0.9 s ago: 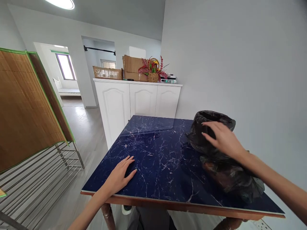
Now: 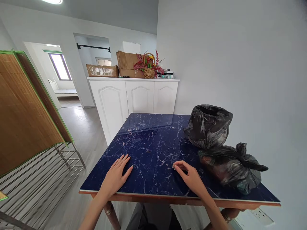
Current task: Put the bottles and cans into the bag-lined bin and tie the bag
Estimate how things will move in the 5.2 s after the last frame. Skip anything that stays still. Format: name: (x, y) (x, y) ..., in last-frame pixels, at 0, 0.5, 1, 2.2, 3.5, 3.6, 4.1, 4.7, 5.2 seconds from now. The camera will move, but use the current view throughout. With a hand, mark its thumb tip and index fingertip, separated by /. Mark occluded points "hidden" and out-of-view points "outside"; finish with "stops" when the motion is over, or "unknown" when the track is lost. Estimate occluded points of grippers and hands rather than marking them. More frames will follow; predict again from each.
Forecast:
black plastic bag: (231, 168) (231, 168) (231, 168) (231, 168) (222, 168) (215, 169) (164, 163) (147, 168) (148, 166)
left hand: (132, 168)/(132, 157) (132, 167)/(131, 157) (133, 167)/(131, 157) (132, 167)/(131, 158) (132, 166)/(131, 158) (132, 166)/(131, 158) (131, 167)/(131, 159) (144, 153)/(147, 148) (138, 142)/(138, 144)
right hand: (175, 165)/(173, 167) (175, 166)/(174, 168) (175, 166)/(174, 168) (175, 166)/(174, 169) (232, 161)/(228, 156) (222, 163)/(219, 158) (170, 163)/(169, 151) (156, 158)/(153, 148) (168, 153)/(165, 152)

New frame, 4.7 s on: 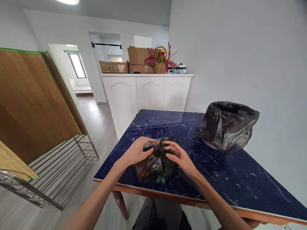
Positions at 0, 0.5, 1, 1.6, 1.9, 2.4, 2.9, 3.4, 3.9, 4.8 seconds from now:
black plastic bag: (156, 163) (157, 162) (163, 165) (165, 179) (162, 174) (158, 168) (159, 156) stops
orange soda can: hidden hidden hidden hidden (139, 170) (139, 170) (139, 170) (139, 170) (149, 149) (113, 134)
left hand: (154, 148)/(157, 144) (148, 137)/(147, 139) (139, 142)/(141, 138) (149, 178)/(143, 192) (140, 178)/(134, 188) (132, 169)/(132, 161) (146, 155)/(143, 143) (143, 162)/(140, 145) (150, 151)/(149, 141) (106, 132)/(118, 127)
right hand: (166, 154)/(163, 144) (179, 150)/(176, 149) (189, 194)/(190, 194) outside/(181, 227) (181, 191)/(179, 199) (180, 189)/(176, 180) (180, 172)/(175, 159) (186, 178)/(181, 161) (186, 176)/(182, 161) (187, 174)/(184, 160)

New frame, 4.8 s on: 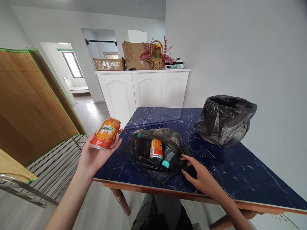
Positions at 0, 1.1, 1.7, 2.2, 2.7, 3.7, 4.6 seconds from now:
orange soda can: (106, 134) (119, 134) (121, 135) (129, 135) stops
orange soda can: (156, 150) (156, 150) (156, 150) (156, 153) (157, 149) (110, 147) (124, 147)
left hand: (100, 132)/(112, 126) (125, 136)/(117, 131) (126, 140)/(111, 132) (157, 156)/(158, 146) (159, 154)/(159, 151) (121, 149)/(107, 142) (163, 166)/(164, 161)

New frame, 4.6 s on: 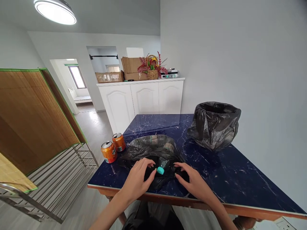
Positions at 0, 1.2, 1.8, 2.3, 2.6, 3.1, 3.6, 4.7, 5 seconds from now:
black plastic bag: (153, 160) (152, 163) (153, 163) (153, 161) (154, 161) (154, 160) (156, 159) (155, 164) (155, 169)
clear bottle with teal cap: (163, 165) (89, 159) (97, 156) (105, 149) stops
clear bottle with teal cap: (153, 140) (153, 140) (153, 140) (153, 140) (153, 140) (153, 140) hidden (157, 146) (153, 140)
left hand: (154, 171)/(155, 167) (81, 149)/(77, 147) (99, 137)/(94, 140) (105, 134)/(96, 131) (123, 164)/(121, 166) (149, 156)/(148, 153) unknown
right hand: (177, 174)/(173, 164) (177, 174)/(173, 164) (177, 175)/(174, 165) (177, 175)/(174, 165) (177, 175)/(174, 165) (177, 175)/(173, 165) (178, 174)/(174, 164) (179, 171)/(176, 162) (182, 168)/(179, 160)

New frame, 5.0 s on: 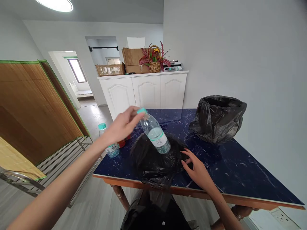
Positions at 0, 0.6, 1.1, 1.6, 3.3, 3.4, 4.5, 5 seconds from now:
black plastic bag: (156, 161) (154, 160) (154, 160) (155, 160) (160, 158) (160, 159) (162, 157) (166, 171)
clear bottle with teal cap: (155, 132) (134, 120) (131, 125) (126, 121) stops
left hand: (143, 114)/(143, 113) (135, 110)/(131, 108) (132, 113)/(129, 110) (147, 147)/(148, 136) (143, 120)/(142, 125) (144, 120)/(142, 125) unknown
right hand: (182, 160)/(180, 152) (182, 160)/(180, 153) (182, 161)/(180, 153) (183, 160)/(179, 152) (175, 189)/(166, 162) (173, 196)/(165, 164) (171, 195)/(172, 177) (188, 187)/(173, 188)

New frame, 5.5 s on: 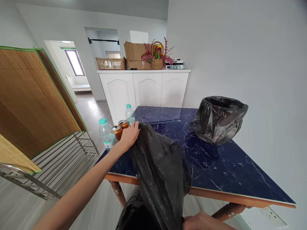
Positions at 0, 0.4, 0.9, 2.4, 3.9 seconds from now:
black plastic bag: (161, 172) (160, 172) (160, 165) (162, 163) (162, 163)
left hand: (142, 128)/(141, 125) (150, 149)/(149, 140) (147, 152)/(149, 142) (132, 177)/(138, 159) (142, 161)/(148, 151)

